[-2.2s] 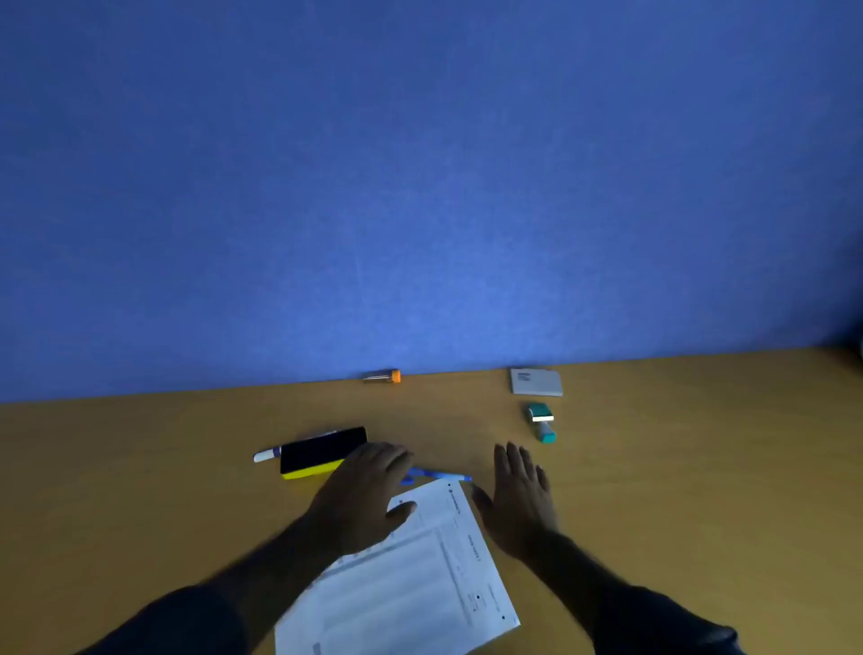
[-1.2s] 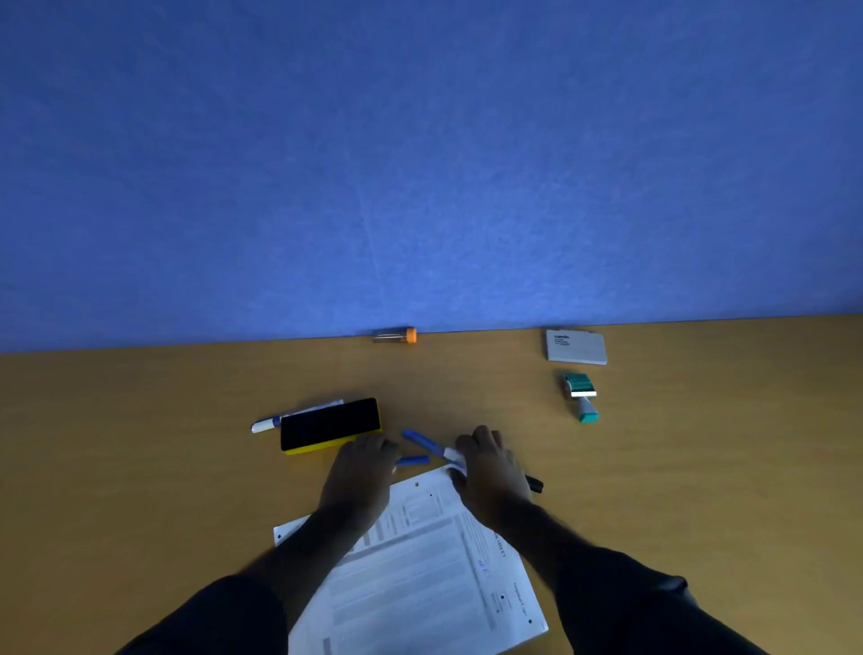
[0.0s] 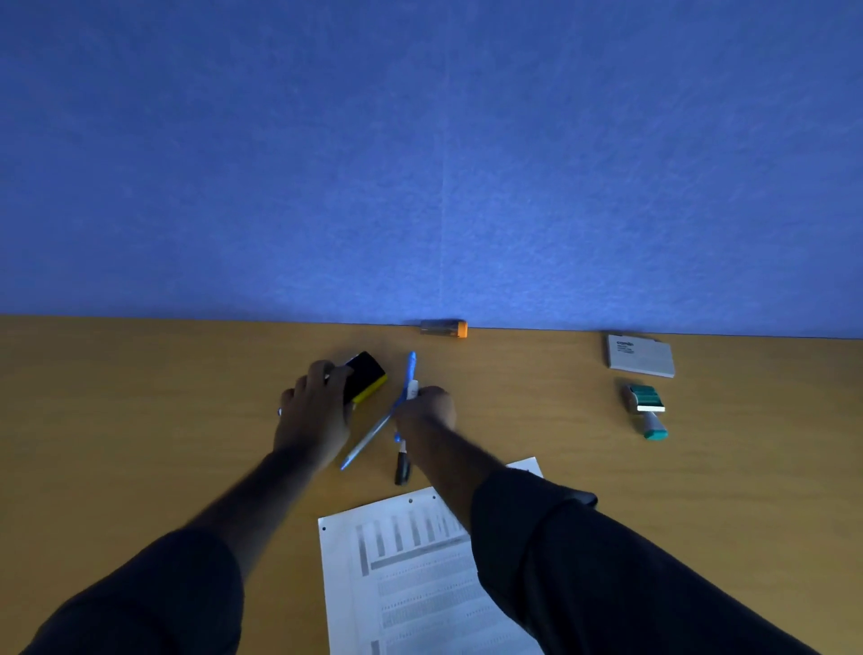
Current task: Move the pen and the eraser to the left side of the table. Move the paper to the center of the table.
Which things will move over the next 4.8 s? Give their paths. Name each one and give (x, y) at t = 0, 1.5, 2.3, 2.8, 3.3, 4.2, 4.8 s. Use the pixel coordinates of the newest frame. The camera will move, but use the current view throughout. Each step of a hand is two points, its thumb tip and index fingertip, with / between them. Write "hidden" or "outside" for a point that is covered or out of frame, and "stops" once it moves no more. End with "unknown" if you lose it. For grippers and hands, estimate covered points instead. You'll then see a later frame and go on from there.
black and yellow eraser: (356, 380) (329, 389) stops
white marker with black cap: (407, 432) (378, 405) stops
printed paper sheet: (438, 581) (444, 586) (478, 538) (543, 489) (543, 525) stops
left hand: (346, 410)/(342, 376) (454, 552)/(428, 463) (442, 497)/(417, 476) (484, 503)/(470, 461) (477, 543)/(474, 496) (475, 539)/(463, 485) (451, 453)/(439, 413)
right hand: (406, 394)/(404, 400) (531, 492)/(541, 460) (561, 549)/(602, 519) (633, 548)/(626, 542) (636, 568)/(626, 560) (631, 557)/(638, 532) (641, 469)/(645, 456)

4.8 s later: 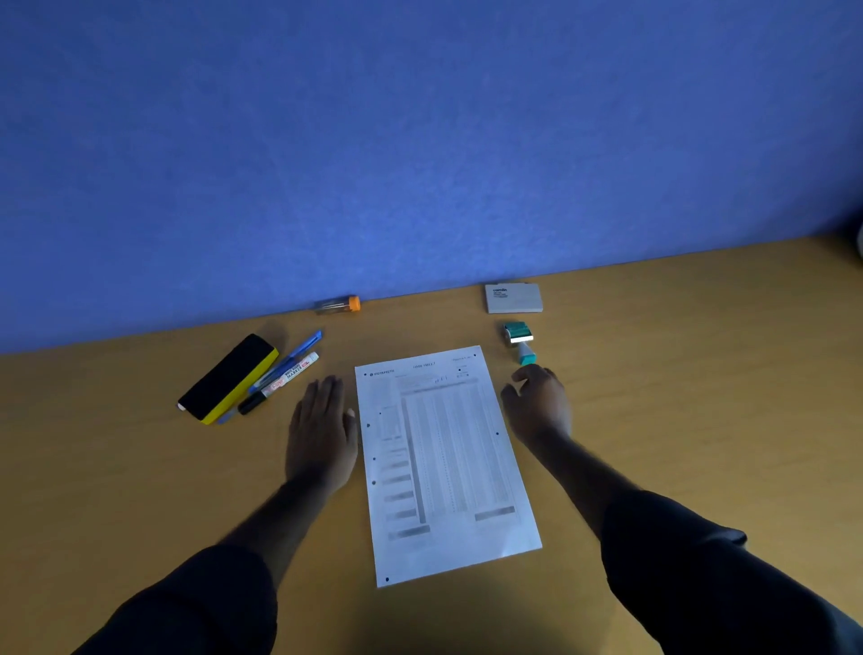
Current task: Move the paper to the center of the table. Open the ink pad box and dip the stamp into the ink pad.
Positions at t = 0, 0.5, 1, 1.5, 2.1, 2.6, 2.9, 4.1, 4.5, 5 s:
ink pad box with grey lid: (514, 297) (514, 297) (505, 294) (475, 290) (445, 360) (447, 352) (456, 329) (465, 320) (498, 316) (519, 328)
green and silver stamp: (520, 342) (520, 342) (520, 342) (520, 342) (520, 342) (520, 342) (520, 342) (522, 340) (559, 322) (545, 306)
left hand: (349, 410)/(335, 378) (351, 392)/(338, 365) (351, 394)/(337, 364) (361, 358)/(340, 336) (411, 312)/(465, 347) (413, 317)/(466, 343) (415, 301)/(464, 320) (431, 302)/(438, 303) (467, 301)/(477, 301) (483, 306)/(491, 305)
right hand: (510, 388)/(515, 377) (496, 316)/(517, 302) (487, 304)/(526, 286) (455, 305)/(489, 286) (417, 316)/(450, 337) (461, 284)/(459, 315) (494, 308)/(475, 313) (525, 357)/(535, 340) (569, 324)/(569, 316) (543, 299)/(548, 301)

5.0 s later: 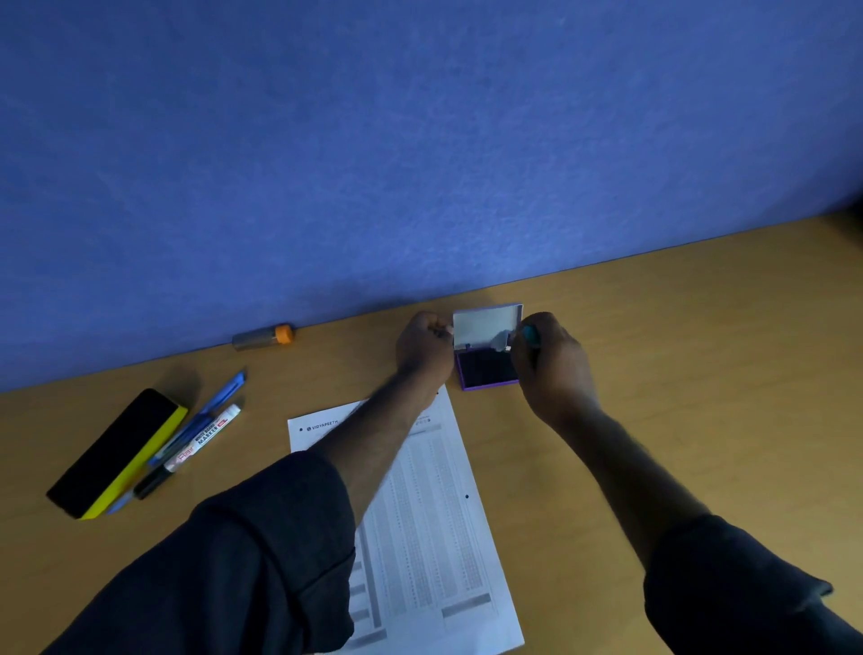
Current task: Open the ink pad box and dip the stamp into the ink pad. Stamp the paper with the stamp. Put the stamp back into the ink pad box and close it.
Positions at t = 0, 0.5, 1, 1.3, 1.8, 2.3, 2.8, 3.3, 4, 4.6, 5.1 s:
green and silver stamp: (519, 338) (492, 350) (495, 354) (496, 357) (487, 570) (472, 648) (456, 627) (453, 631) (537, 507) (535, 384) (528, 345)
left hand: (445, 331)/(453, 329) (439, 338)/(443, 327) (380, 411)/(390, 401) (308, 509)/(316, 479) (278, 564)/(249, 514) (280, 566)/(251, 513) (279, 565)/(249, 511) (281, 565)/(250, 511) (291, 506)/(260, 460) (402, 374)/(392, 377) (460, 302)/(433, 324)
right hand: (517, 331)/(523, 329) (486, 343)/(498, 342) (482, 349)/(491, 348) (490, 352)/(505, 347) (485, 573)/(499, 576) (470, 648)/outside (462, 625)/(470, 646) (460, 640)/outside (545, 533)/(553, 522) (529, 407)/(546, 404) (520, 359)/(538, 358)

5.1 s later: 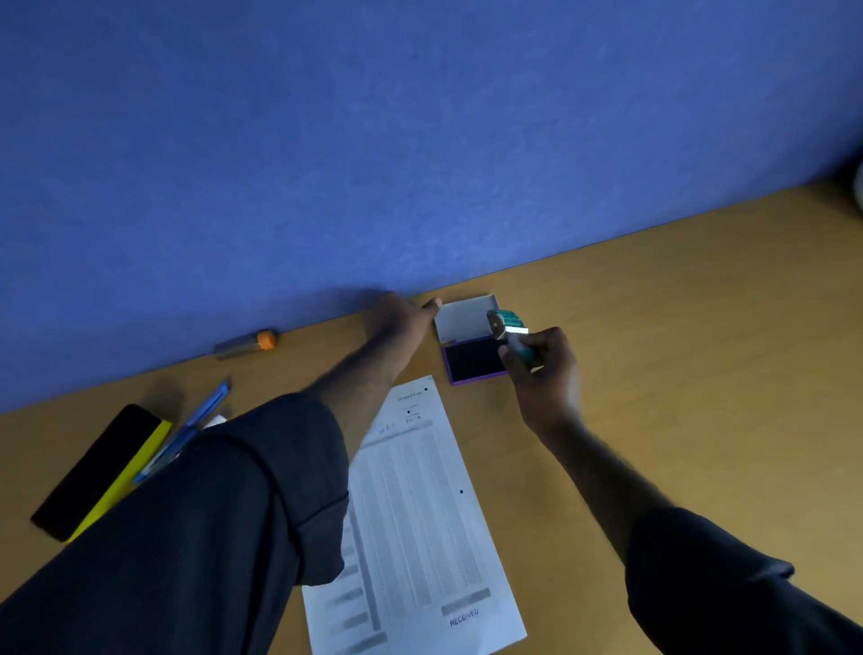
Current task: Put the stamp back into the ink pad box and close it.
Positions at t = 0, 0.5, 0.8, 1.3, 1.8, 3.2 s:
ink pad box with grey lid: (475, 348) (474, 345) (476, 341) (481, 356) (478, 357) (464, 301)
green and silver stamp: (514, 334) (509, 308) (517, 312) (518, 323) (486, 352) (468, 288)
left hand: (443, 295)/(418, 320) (439, 316)/(430, 334) (445, 321)/(437, 329) (460, 371)/(451, 361) (465, 386)/(444, 366) (441, 325)/(445, 311)
right hand: (506, 348)/(524, 347) (511, 316)/(524, 318) (519, 322)/(533, 322) (519, 338)/(536, 332) (486, 380)/(496, 368) (468, 301)/(492, 282)

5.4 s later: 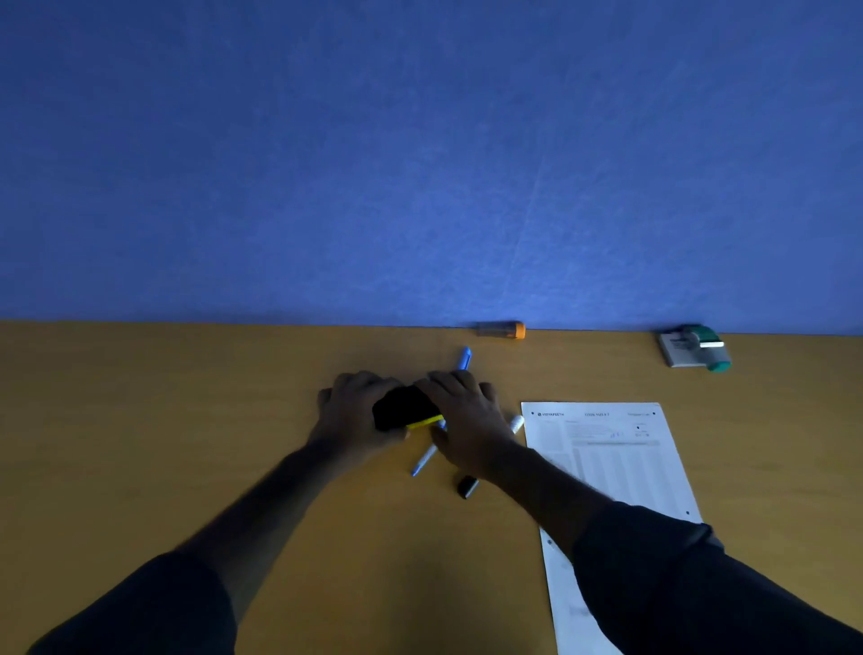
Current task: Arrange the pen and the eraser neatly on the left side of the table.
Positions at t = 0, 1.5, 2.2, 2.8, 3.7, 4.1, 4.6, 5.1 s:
black and yellow eraser: (405, 408) (384, 332) stops
white marker with blue cap: hidden (403, 402) (411, 388) hidden hidden (498, 328) (478, 333) (468, 329)
white marker with black cap: (491, 456) (491, 456) (490, 460) (451, 411) (471, 335) (497, 338) (479, 342) (468, 336)
clear tube with orange cap: (502, 330) (502, 330) (502, 330) (502, 330) (534, 334) (547, 338) (565, 343) (565, 343)
left hand: (407, 435)/(406, 388) (410, 423)/(400, 402) (399, 401)/(406, 394) (457, 416)/(450, 408) (454, 350)/(460, 330) (475, 347)/(485, 318) (457, 388)/(442, 374) (442, 392)/(443, 384)
right hand: (433, 429)/(418, 379) (496, 360)/(480, 343) (492, 456)/(477, 442) (459, 410)/(450, 403) (548, 351)/(521, 339) (535, 351)/(522, 324) (519, 345)/(512, 342) (504, 346)/(490, 329)

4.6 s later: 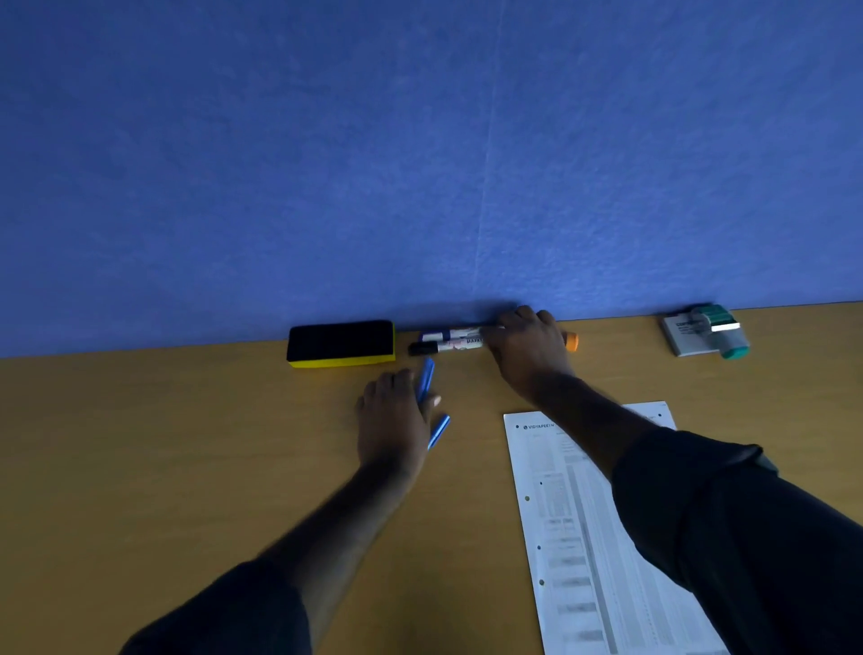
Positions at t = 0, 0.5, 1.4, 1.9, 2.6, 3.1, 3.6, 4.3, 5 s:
blue ballpoint pen: (422, 392) (412, 403) (393, 480) (410, 462) (440, 382) (445, 371) (446, 359) (453, 354) (458, 352)
blue ballpoint pen: (433, 439) (433, 439) (417, 454) (429, 438) (447, 379) (450, 373) (448, 365) (451, 359) (451, 358)
clear tube with orange cap: (557, 342) (557, 342) (557, 342) (557, 342) (557, 342) (557, 342) (557, 342) (547, 341) (525, 325)
left hand: (430, 401)/(412, 387) (412, 410)/(412, 398) (406, 475)/(406, 459) (421, 461)/(419, 476) (412, 405)/(412, 366) (417, 381)/(417, 375) (419, 378)/(421, 370) (418, 374)/(425, 355) (414, 377)/(419, 370)
right hand: (499, 345)/(491, 342) (481, 348)/(463, 329) (450, 450)/(446, 453) (412, 453)/(422, 473) (462, 372)/(454, 373) (484, 380)/(473, 363) (482, 368)/(469, 359) (571, 358)/(559, 335) (547, 340)/(534, 329)

